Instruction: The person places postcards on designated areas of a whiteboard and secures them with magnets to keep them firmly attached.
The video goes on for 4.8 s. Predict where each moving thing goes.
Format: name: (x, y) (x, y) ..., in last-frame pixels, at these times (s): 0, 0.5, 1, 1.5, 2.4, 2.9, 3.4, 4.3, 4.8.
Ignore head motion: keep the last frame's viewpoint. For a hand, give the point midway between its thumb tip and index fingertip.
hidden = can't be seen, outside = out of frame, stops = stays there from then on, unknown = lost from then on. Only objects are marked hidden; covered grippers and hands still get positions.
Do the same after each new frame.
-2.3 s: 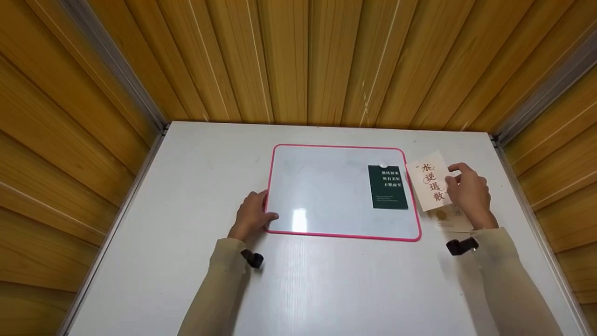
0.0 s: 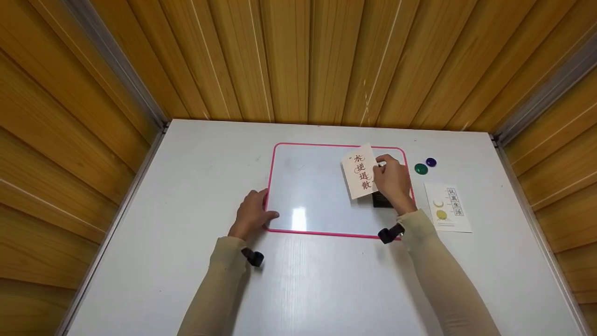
beige postcard with red characters: (361, 172) (351, 173) (347, 175) (346, 178) (345, 179) (343, 181) stops
right hand: (381, 165) (370, 167) (365, 169) (363, 170) (351, 183) (348, 187) stops

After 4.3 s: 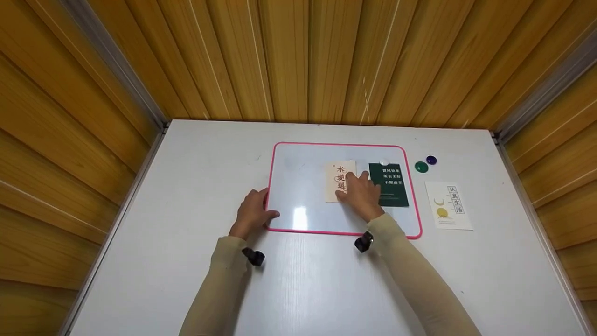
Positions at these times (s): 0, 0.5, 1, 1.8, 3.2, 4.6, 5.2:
right hand: (347, 187) (346, 188) (351, 184) (355, 174) (397, 162) (423, 165) (425, 169)

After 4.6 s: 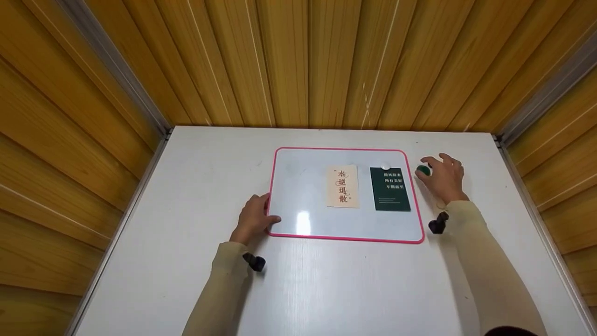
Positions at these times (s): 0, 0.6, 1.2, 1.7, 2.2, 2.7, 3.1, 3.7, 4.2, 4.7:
round green magnet: (424, 171) (423, 171) (423, 172) (422, 172) (422, 172) (423, 170) (423, 166) (422, 164) (419, 161) (413, 158)

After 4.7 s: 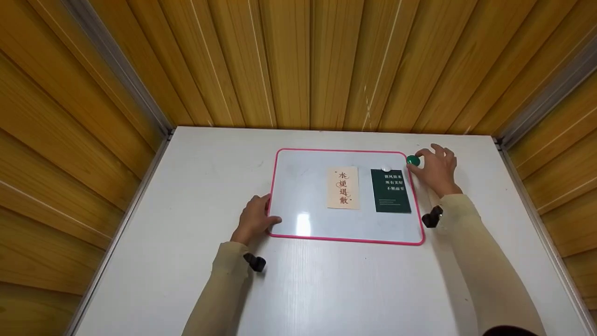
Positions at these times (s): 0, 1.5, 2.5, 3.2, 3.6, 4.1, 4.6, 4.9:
round green magnet: (413, 161) (389, 154) hidden (364, 153) (358, 153) (353, 154) (348, 156) (347, 158)
right hand: (418, 163) (394, 157) unknown

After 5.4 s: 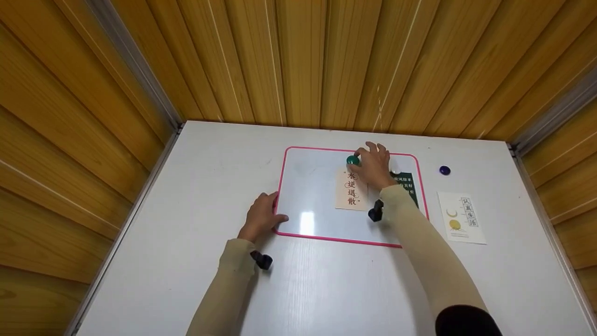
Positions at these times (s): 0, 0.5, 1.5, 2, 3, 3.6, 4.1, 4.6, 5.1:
right hand: (356, 165) (355, 166) (355, 168) (354, 168) (354, 168) (360, 167) (367, 167) (370, 167) unknown

